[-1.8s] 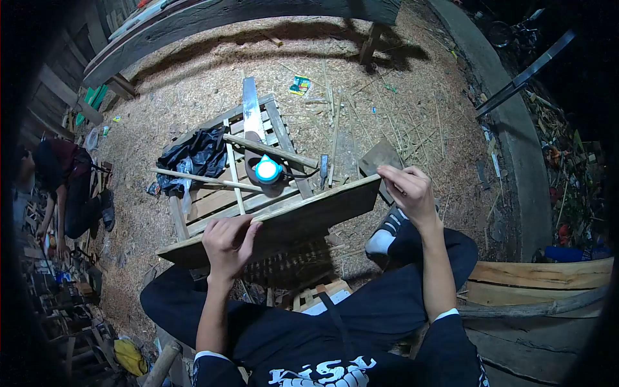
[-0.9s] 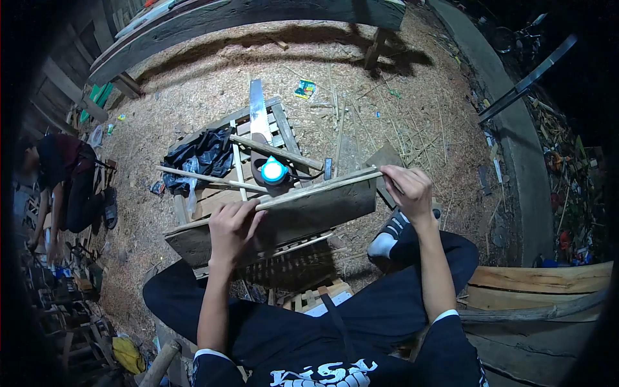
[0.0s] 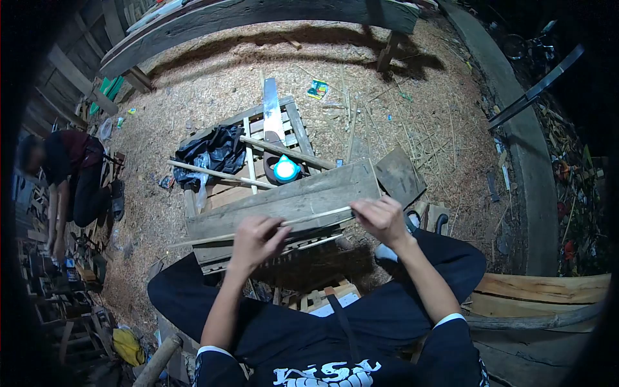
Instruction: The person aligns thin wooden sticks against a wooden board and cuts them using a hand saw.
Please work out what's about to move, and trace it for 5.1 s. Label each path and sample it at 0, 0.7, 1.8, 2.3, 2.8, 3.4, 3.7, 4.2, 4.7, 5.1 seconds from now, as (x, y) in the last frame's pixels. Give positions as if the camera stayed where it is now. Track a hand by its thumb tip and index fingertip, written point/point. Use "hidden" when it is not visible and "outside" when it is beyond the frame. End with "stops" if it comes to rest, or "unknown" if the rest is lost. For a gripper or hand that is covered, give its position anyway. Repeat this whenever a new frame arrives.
long thin wooden strip: (266, 227) (244, 240) (240, 236) (237, 236) (236, 237) (232, 239) (232, 241) (244, 244) (217, 229) (204, 227)
left hand: (287, 227)/(282, 219) (310, 227)/(307, 222) (310, 226)/(305, 221) (308, 229)/(305, 222) (308, 230)/(305, 223) (308, 230)/(305, 224) (307, 231)/(306, 225) (301, 226)/(301, 217) (279, 222)/(277, 211) (263, 210)/(258, 203)
right hand: (358, 210)/(354, 204) (333, 224)/(329, 215) (331, 224)/(330, 217) (331, 226)/(330, 220) (331, 227)/(330, 219) (329, 223)/(330, 220) (330, 221)/(328, 218) (334, 196)/(328, 192) (319, 188)/(318, 173) (292, 164)/(300, 147)

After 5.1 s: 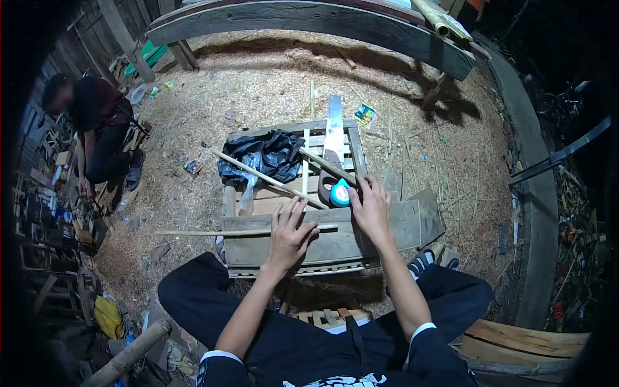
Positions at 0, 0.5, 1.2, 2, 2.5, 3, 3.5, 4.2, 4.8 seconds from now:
long thin wooden strip: (249, 232) (248, 231) (241, 233) (234, 232) (240, 231) (255, 249) (255, 245) (248, 244) (247, 244)
hand saw with brown handle: (333, 150) (333, 150) (333, 150) (333, 151) (336, 155) (363, 194) (359, 200) (356, 191) (338, 177)
blue tape measure: (341, 194) (341, 194) (338, 190) (241, 195) stops
thick bamboo stick: (334, 169) (330, 166) (300, 192) stops
left hand: (315, 228)/(312, 220) (303, 230)/(307, 216) (289, 235)/(295, 217) (282, 221)/(283, 210) (298, 224)/(297, 214) (326, 242)/(325, 234) (320, 243)/(319, 237) (302, 244)/(301, 236) (302, 245)/(302, 238)
right hand: (350, 189)/(360, 174) (352, 179)/(355, 171) (328, 196)/(337, 179) (321, 194)/(329, 182) (335, 190)/(344, 176) (359, 239)/(369, 225) (334, 250)/(336, 230) (316, 237)/(325, 228) (314, 231)/(322, 216)

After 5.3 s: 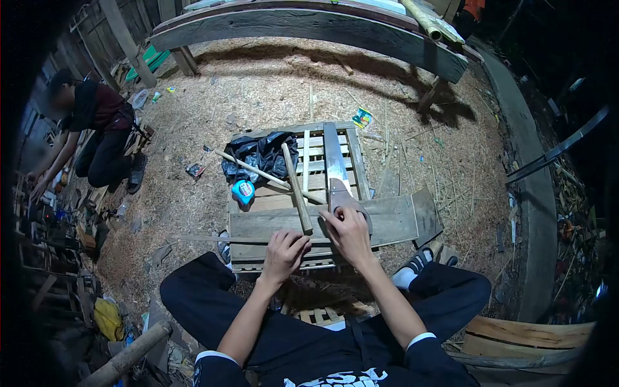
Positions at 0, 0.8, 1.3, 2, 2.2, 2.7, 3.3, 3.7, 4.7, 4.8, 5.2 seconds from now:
wide grey wooden board: (324, 223) (324, 223) (324, 223) (327, 233) (328, 231) (321, 239) (306, 240) (297, 241) stops
long thin wooden strip: (251, 240) (314, 238) (313, 238) (305, 237) (309, 235) (303, 240) (289, 239) (292, 239) (312, 235) stops
hand saw with brown handle: (338, 179) (441, 198) (427, 210) (428, 208) (435, 206) (428, 208) (416, 210) (409, 213) (400, 228) stops
left hand: (308, 244)/(307, 235) (368, 238)/(368, 230) (363, 239)/(363, 230) (365, 254)/(365, 218) (365, 254)/(370, 216) (356, 257)/(363, 227) (337, 240)/(335, 231) (342, 238)/(342, 229) (382, 229)/(381, 222) stops
right hand: (328, 222)/(323, 206) (412, 226)/(418, 213) (397, 229)/(415, 214) (398, 229)/(413, 215) (399, 230)/(413, 216) (392, 234)/(408, 217) (379, 235)/(396, 220) (375, 237)/(387, 221) (406, 265)/(417, 251) (405, 267)/(415, 254) (408, 271)/(419, 258)

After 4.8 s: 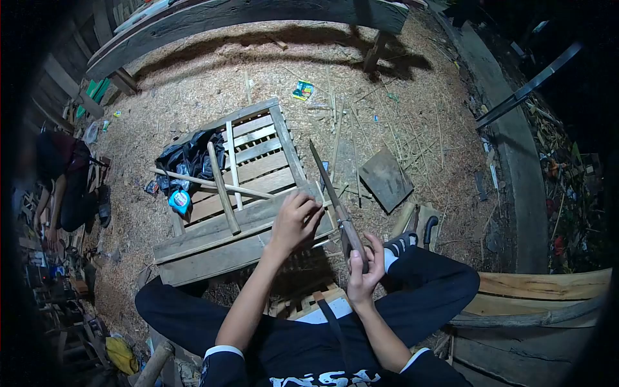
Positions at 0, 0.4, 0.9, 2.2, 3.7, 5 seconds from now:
hand saw with brown handle: (339, 208) (339, 207) (336, 208) (337, 221) stops
right hand: (353, 249)/(365, 231) (358, 253)/(370, 235) (353, 254)/(363, 236) (348, 261)/(359, 242) (345, 253)/(355, 231) (346, 258)/(351, 238)

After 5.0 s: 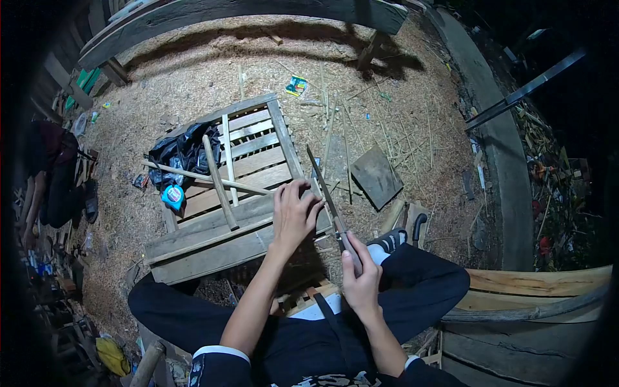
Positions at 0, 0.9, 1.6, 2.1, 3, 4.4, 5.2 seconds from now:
hand saw with brown handle: (336, 216) (345, 238) (341, 229) (349, 243) (335, 213) (351, 243) (350, 244)
right hand: (348, 254)/(351, 234) (360, 275)/(364, 254) (355, 265)/(361, 246) (364, 277)/(367, 259) (348, 249)/(351, 232) (366, 276)/(370, 258) (366, 280)/(369, 262)

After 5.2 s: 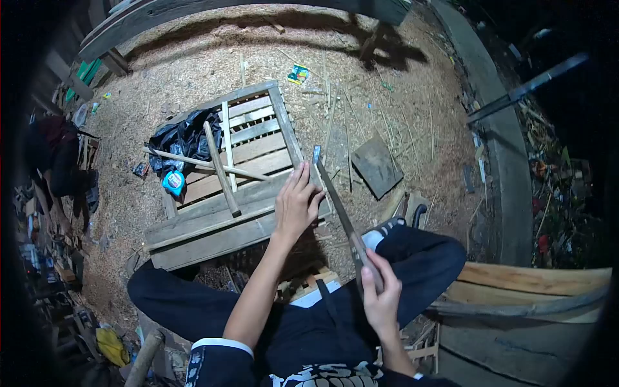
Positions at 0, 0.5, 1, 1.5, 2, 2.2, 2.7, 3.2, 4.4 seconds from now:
hand saw with brown handle: (349, 229) (333, 195) (347, 229) (342, 214) (337, 196) (336, 194) (333, 203) (333, 203) (339, 217)
right hand: (364, 266)/(367, 248) (344, 220)/(347, 205) (360, 263)/(364, 245) (354, 245)/(358, 228) (349, 227)/(353, 212) (347, 226)/(351, 212) (347, 236)/(352, 218) (344, 239)/(349, 224) (351, 247)/(356, 229)

